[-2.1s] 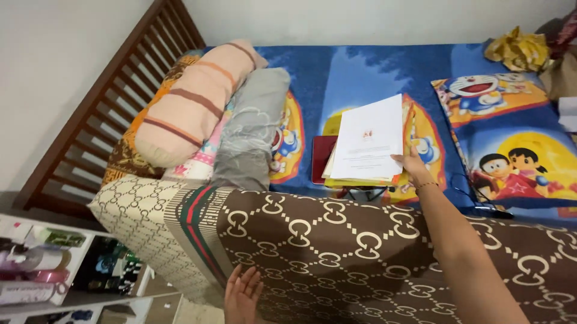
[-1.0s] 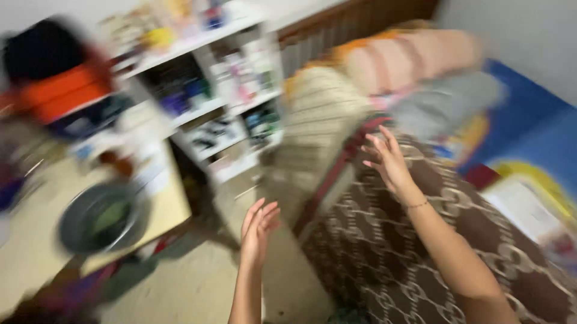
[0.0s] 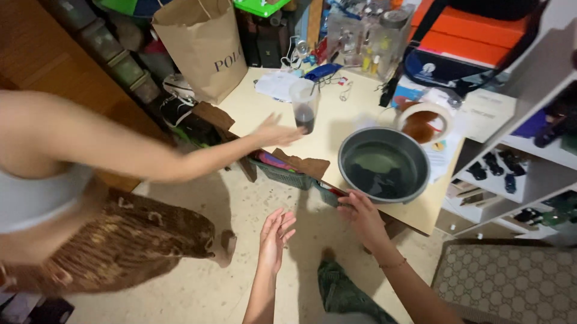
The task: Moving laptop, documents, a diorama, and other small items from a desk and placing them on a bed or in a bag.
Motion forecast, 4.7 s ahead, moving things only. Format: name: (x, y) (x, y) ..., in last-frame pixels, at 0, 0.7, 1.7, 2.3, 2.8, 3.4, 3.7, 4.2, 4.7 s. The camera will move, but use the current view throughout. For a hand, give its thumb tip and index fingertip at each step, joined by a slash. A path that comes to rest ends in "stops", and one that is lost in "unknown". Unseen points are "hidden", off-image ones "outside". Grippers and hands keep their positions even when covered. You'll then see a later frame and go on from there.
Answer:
plastic cup with dark drink: (305, 106) (305, 106) (273, 57) (244, 46) (241, 12) (241, 93) (232, 86) hidden hidden
creased white paper sheet: (275, 86) (275, 86) (275, 86) (275, 86) (275, 86) (275, 86) (275, 86) (270, 99) (265, 101)
left hand: (278, 218)/(282, 208) (296, 144)/(283, 135) (281, 75)/(276, 57) (246, 49)/(244, 22) (247, 28)/(256, 24) (237, 102)/(252, 98) (228, 91)/(244, 95) (252, 126)/(252, 130) (261, 105)/(262, 111)
right hand: (355, 196)/(347, 191) (317, 123)/(317, 121) (264, 40)/(266, 33) (255, 73)/(251, 63) (224, 31)/(230, 11) (262, 54)/(267, 42) (274, 67)/(279, 59) (284, 110)/(288, 115) (277, 109)/(278, 112)

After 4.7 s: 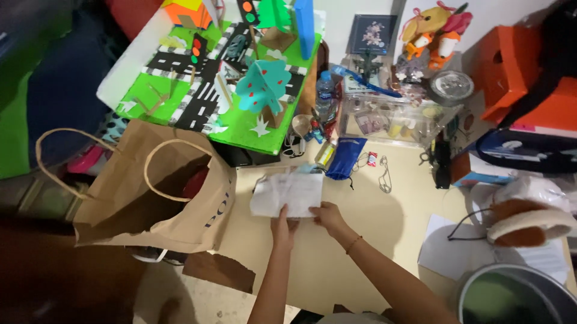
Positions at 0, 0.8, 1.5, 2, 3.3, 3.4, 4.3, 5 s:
creased white paper sheet: (287, 194) (327, 221) outside outside (374, 266) (372, 267) (411, 300) outside
blue and white wipes packet: (308, 169) (332, 224) (445, 239) outside (304, 241) (304, 241) (304, 241) (311, 234)
black bead necklace: (262, 190) (262, 190) (262, 190) (262, 190) (262, 190) (262, 190) (324, 189) (389, 199)
left hand: (285, 206)/(284, 206) (313, 230)/(307, 222) (443, 259)/(431, 230) outside (279, 250)/(268, 242) (273, 228)/(258, 217) (327, 187)/(321, 188) (327, 228)/(303, 206)
right hand: (311, 207)/(311, 209) (359, 243)/(358, 240) outside outside (382, 281)/(384, 267) (381, 282)/(383, 265) (424, 320)/(427, 304) outside

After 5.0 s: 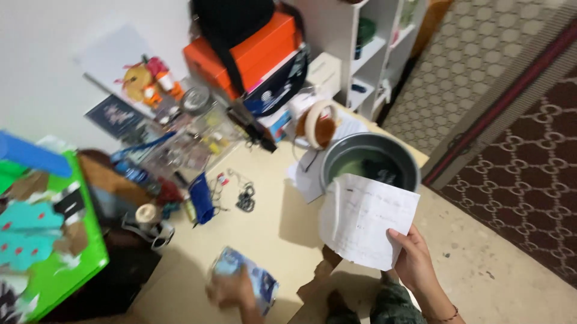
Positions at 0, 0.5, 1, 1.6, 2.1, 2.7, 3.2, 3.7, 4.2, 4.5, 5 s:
creased white paper sheet: (370, 221) (515, 210) outside outside outside outside outside outside outside outside hidden
blue and white wipes packet: (245, 279) (253, 254) (408, 190) (530, 178) outside outside outside outside outside outside (483, 239)
left hand: (245, 262)/(211, 271) (254, 249)/(234, 250) (419, 192)/(391, 165) (554, 171)/(534, 141) outside outside outside outside outside outside (522, 265)/(475, 269)
right hand: (395, 231)/(391, 217) (498, 234)/(495, 217) outside outside outside outside outside outside outside outside (520, 216)/(510, 221)

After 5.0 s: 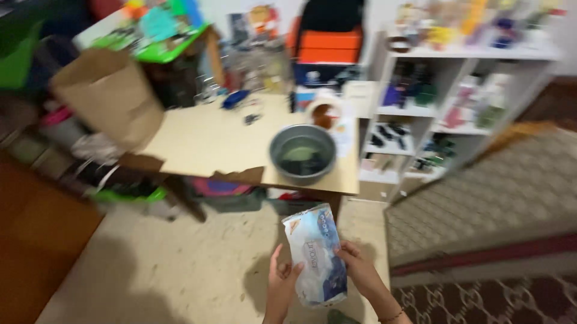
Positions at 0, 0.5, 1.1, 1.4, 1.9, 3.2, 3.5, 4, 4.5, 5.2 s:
blue and white wipes packet: (316, 256) (239, 222) (180, 185) (143, 182) (67, 238) (83, 114) stops
thin wooden stick: hidden hidden hidden hidden hidden hidden hidden (178, 113) (207, 130) (205, 133)
left hand: (301, 265)/(284, 246) (225, 233)/(224, 230) (166, 192)/(167, 189) (136, 190)/(135, 189) (76, 223)/(77, 219) (158, 120)/(158, 117) (179, 127)/(179, 124) (176, 116)/(175, 113) (206, 121)/(208, 117) (199, 118)/(196, 110)
right hand: (336, 251)/(331, 250) (254, 211)/(251, 212) (206, 179)/(205, 181) (189, 163)/(187, 166) (181, 142)/(180, 145) (191, 133)/(192, 137) (196, 121)/(198, 124) (205, 113)/(206, 116) (202, 121)/(204, 124) (206, 129)/(204, 132)

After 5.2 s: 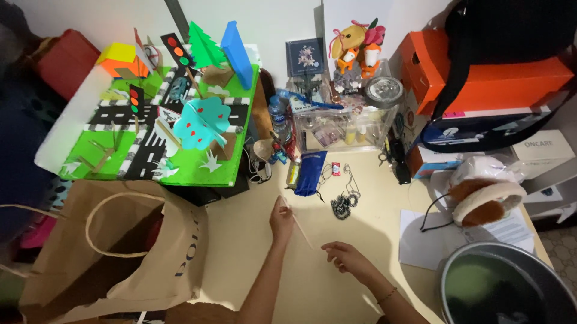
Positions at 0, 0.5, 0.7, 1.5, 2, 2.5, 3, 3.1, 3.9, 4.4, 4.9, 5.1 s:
thin wooden stick: (298, 225) (293, 184) (283, 194) (283, 194) (283, 194) (283, 194) (283, 194) (283, 194) (283, 194) (283, 194) hidden hidden
green road intersection diorama: (158, 117) (158, 117) (158, 117) (157, 114) (164, 117) (178, 93) (197, 90) (192, 95) (120, 160) (25, 254) outside outside
left hand: (290, 209)/(280, 194) (297, 191)/(292, 181) (303, 207)/(300, 199) (201, 183)/(182, 177) (200, 184)/(177, 177) (219, 187)/(184, 175) (212, 209)/(183, 188) (212, 214)/(184, 191) (162, 271)/(128, 259) outside outside outside
right hand: (330, 250)/(322, 250) (341, 241)/(336, 239) (346, 229)/(341, 226) (267, 121)/(258, 125) (249, 114)/(245, 113) (278, 106)/(271, 103) (323, 106)/(309, 100) (321, 107)/(307, 102) (255, 136)/(241, 142) (154, 197)/(147, 200) outside outside

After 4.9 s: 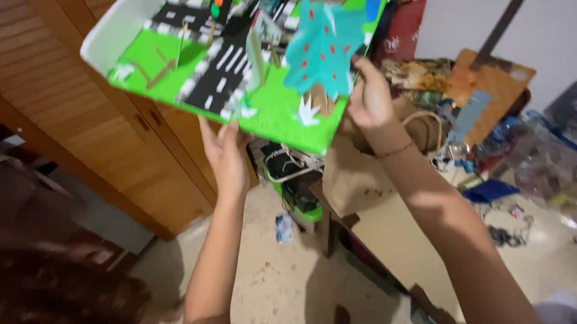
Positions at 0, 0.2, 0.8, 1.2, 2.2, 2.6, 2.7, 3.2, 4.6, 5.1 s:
green road intersection diorama: (243, 40) (221, 6) outside outside outside outside outside outside outside hidden
left hand: (233, 123)/(201, 108) (205, 76)/(172, 68) (183, 16)/outside (190, 7)/(180, 3) (190, 14)/(187, 3) (192, 26)/(193, 11) (192, 33)/(194, 21) (236, 41)/(241, 38) (241, 183)/(247, 177) (326, 251)/(328, 244)
right hand: (355, 58)/(340, 51) (339, 9)/(327, 5) outside outside outside outside outside outside (524, 93)/(512, 88) (487, 220)/(475, 214)

